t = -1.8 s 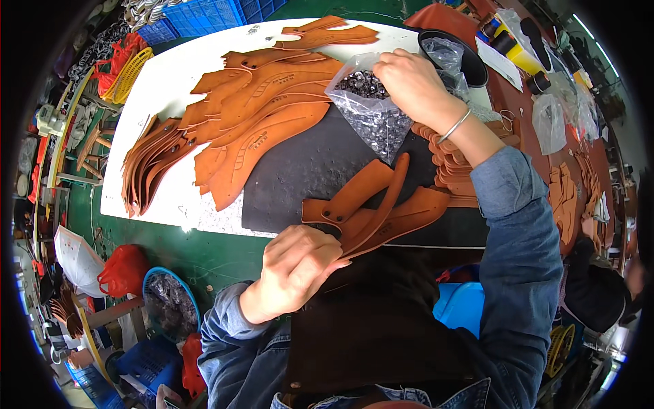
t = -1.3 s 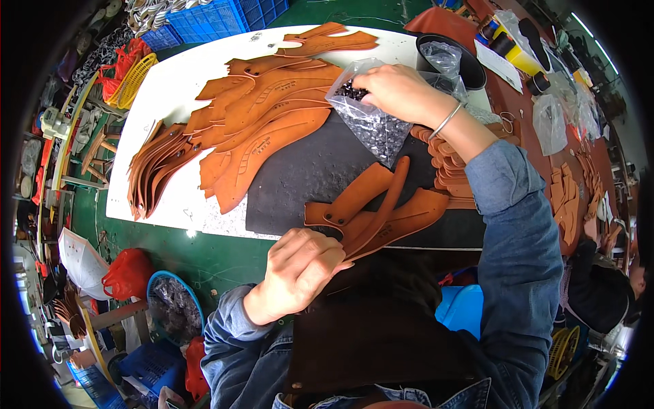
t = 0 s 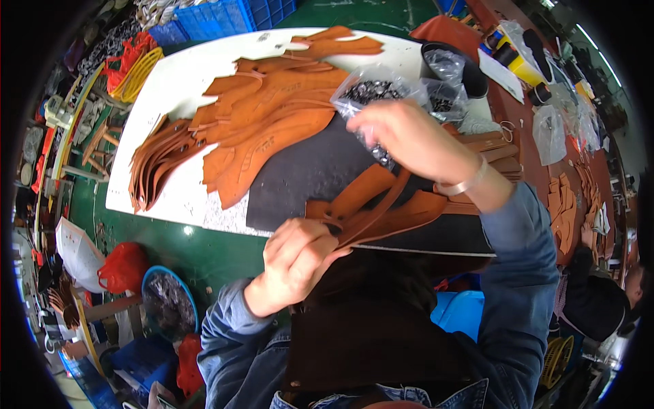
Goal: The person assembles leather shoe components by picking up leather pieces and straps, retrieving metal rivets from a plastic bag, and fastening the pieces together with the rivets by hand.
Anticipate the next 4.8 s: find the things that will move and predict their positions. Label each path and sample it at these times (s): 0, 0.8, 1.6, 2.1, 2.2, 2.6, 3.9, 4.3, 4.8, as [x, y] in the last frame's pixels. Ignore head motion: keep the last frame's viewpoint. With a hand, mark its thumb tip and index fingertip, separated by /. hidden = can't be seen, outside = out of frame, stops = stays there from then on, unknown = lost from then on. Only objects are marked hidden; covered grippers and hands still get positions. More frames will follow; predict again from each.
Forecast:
brown leather shoe upper with strap: [378, 217] [333, 247] [343, 231] [343, 228] [348, 228] [347, 236] [336, 246] [355, 249] [356, 255]
left hand: [347, 251]/[336, 241] [344, 248]/[326, 239] [334, 239]/[321, 227] [339, 230]/[327, 222] [344, 230]/[328, 227] [355, 245]/[330, 243] [337, 239]/[322, 231] [356, 256]/[342, 240] [362, 261]/[342, 250]
right hand: [370, 130]/[357, 128] [333, 270]/[344, 237] [444, 99]/[449, 99] [437, 102]/[438, 99] [402, 172]/[405, 167] [367, 225]/[373, 214] [384, 91]/[382, 87] [351, 233]/[358, 234] [352, 239]/[359, 236]

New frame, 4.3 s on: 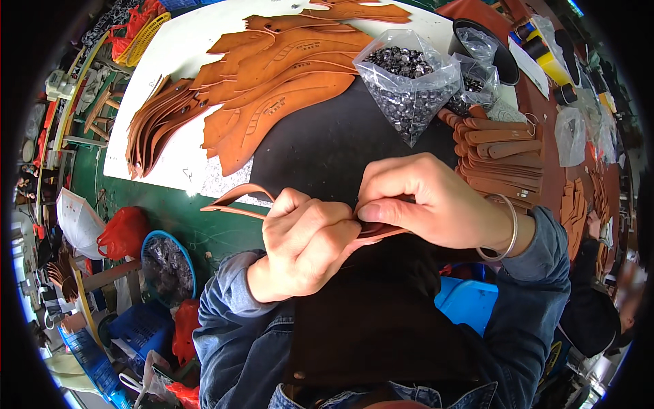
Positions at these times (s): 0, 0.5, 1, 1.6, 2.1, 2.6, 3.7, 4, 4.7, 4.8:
brown leather shoe upper with strap: [368, 233] [368, 241] [333, 254] [179, 95] [166, 100] [155, 105] stops
brown leather shoe upper: [269, 108] [269, 108] [269, 108] [269, 108] [272, 72] [387, 163] [389, 180] [377, 189] [399, 185] [399, 189]
narrow brown leather strap: hidden hidden hidden hidden hidden [475, 132] [436, 206] [424, 200] stops
left hand: [367, 240]/[354, 223] [373, 247]/[353, 234] [351, 243]/[327, 232] [182, 80]/[176, 72] [239, 69]/[210, 74] [336, 191]/[322, 183] [325, 218]/[337, 203] [332, 220]/[350, 200] [330, 224]/[343, 204] [336, 227]/[343, 209]
right hand: [365, 215]/[372, 217] [365, 222]/[372, 219] [347, 253]/[358, 228] [455, 163]/[455, 100] [523, 122]/[522, 111] [480, 120]/[480, 116] [469, 195]/[466, 186] [402, 190]/[398, 184] [458, 71]/[463, 70] [460, 71]/[463, 68]

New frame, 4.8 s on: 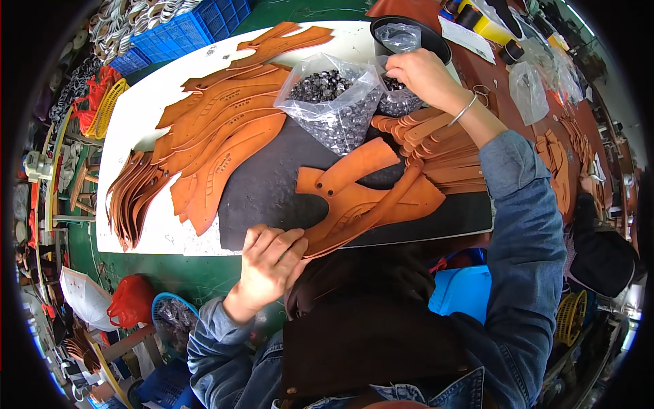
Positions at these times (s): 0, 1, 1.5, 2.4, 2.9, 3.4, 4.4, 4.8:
brown leather shoe upper: [358, 207] [338, 229] [325, 250] [347, 224] [327, 243] [322, 250] [307, 262] [324, 252]
narrow brown leather strap: [378, 213] [324, 245] [321, 248] [361, 217] [321, 250] [313, 259] hidden hidden
left hand: [305, 258]/[304, 241] [334, 270]/[316, 248] [336, 281]/[318, 245] [316, 265]/[302, 253] [311, 253]/[297, 248] [319, 260]/[302, 253] [325, 267]/[296, 231] [319, 253]/[309, 246]
right hand: [388, 71]/[391, 68] [331, 260]/[344, 247] [324, 262]/[335, 252] [327, 82]/[326, 75] [310, 237]/[303, 235] [308, 253]/[310, 245] [341, 263]/[336, 250] [389, 92]/[390, 86]

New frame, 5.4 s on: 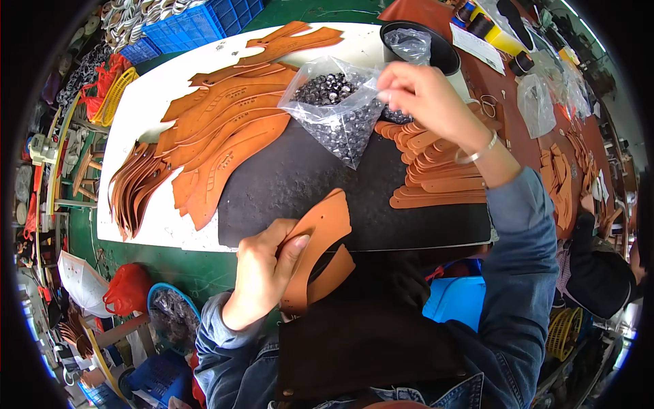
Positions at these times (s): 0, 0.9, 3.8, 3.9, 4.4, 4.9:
brown leather shoe upper: [317, 240] [328, 248] [345, 276] [344, 276] [342, 286] [309, 290]
narrow brown leather strap: hidden [329, 232] [237, 248] [238, 247] hidden hidden
left hand: [306, 236]/[300, 233] [318, 278]/[297, 270] [335, 290]/[313, 283] [336, 292]/[315, 283] [330, 288]/[307, 278] [285, 271]/[267, 262]
right hand: [382, 96]/[385, 96] [332, 258]/[365, 248] [319, 269]/[325, 267] [318, 274]/[325, 269] [322, 306]/[327, 275] [303, 287]/[280, 253]

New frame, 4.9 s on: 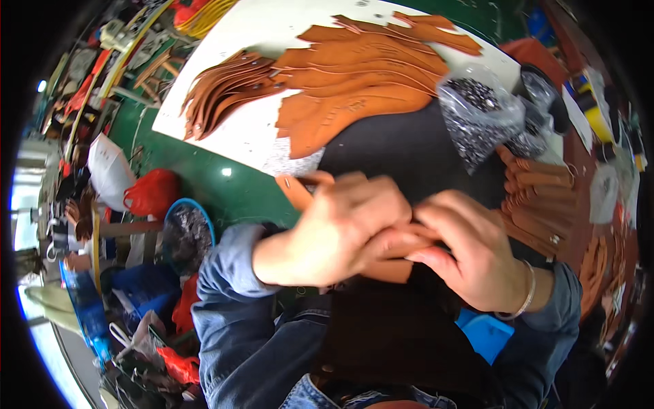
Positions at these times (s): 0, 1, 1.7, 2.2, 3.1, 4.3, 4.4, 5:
brown leather shoe upper: [388, 264] [227, 70] stops
brown leather shoe upper: [435, 34] [416, 34] [374, 80] [423, 131] [431, 186] [434, 192] [417, 205] [436, 207]
narrow brown leather strap: hidden hidden hidden [530, 162] [543, 146] [452, 196] [436, 201] [428, 210]
left hand: [406, 234]/[399, 218] [343, 65]/[355, 42] [336, 128]/[349, 108] [378, 191]/[406, 165] [371, 233]/[391, 221] [376, 216]/[384, 203] [389, 212]/[394, 198] [410, 226]/[419, 206]
right hand: [412, 257]/[418, 214] [446, 52]/[431, 31] [426, 75]/[417, 33] [552, 167]/[552, 159] [560, 166]/[560, 163] [509, 142]/[503, 135] [473, 197]/[479, 195] [433, 228]/[451, 222]

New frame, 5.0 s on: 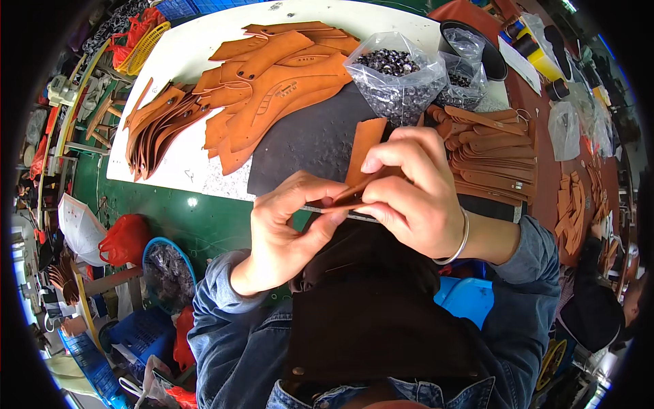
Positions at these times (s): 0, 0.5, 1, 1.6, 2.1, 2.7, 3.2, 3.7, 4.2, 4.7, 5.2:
brown leather shoe upper: [360, 186] [380, 186] [377, 188] [375, 185] [344, 212] [334, 221] [346, 180] [352, 201] [354, 209] [367, 233] [364, 229]
narrow brown leather strap: [353, 191] [392, 176] [399, 179] [396, 177] [342, 218] [331, 223] [321, 174] hidden hidden hidden hidden
left hand: [340, 211]/[342, 189] [341, 217]/[333, 200] [344, 232]/[340, 216] [341, 225]/[344, 208] [345, 220]/[331, 206] [344, 226]/[326, 212] [238, 180]/[222, 154] [340, 210]/[326, 198] [343, 214]/[335, 199] [360, 241]/[350, 233] [355, 234]/[342, 231]
right hand: [364, 208]/[378, 197] [380, 87]/[385, 80] [390, 56]/[390, 53] [381, 96]/[362, 91] [337, 204]/[342, 199] [331, 246]/[342, 205] [402, 188]/[406, 179] [458, 83]/[457, 75] [452, 80]/[455, 77] [445, 87]/[447, 85] [449, 79]/[453, 75]

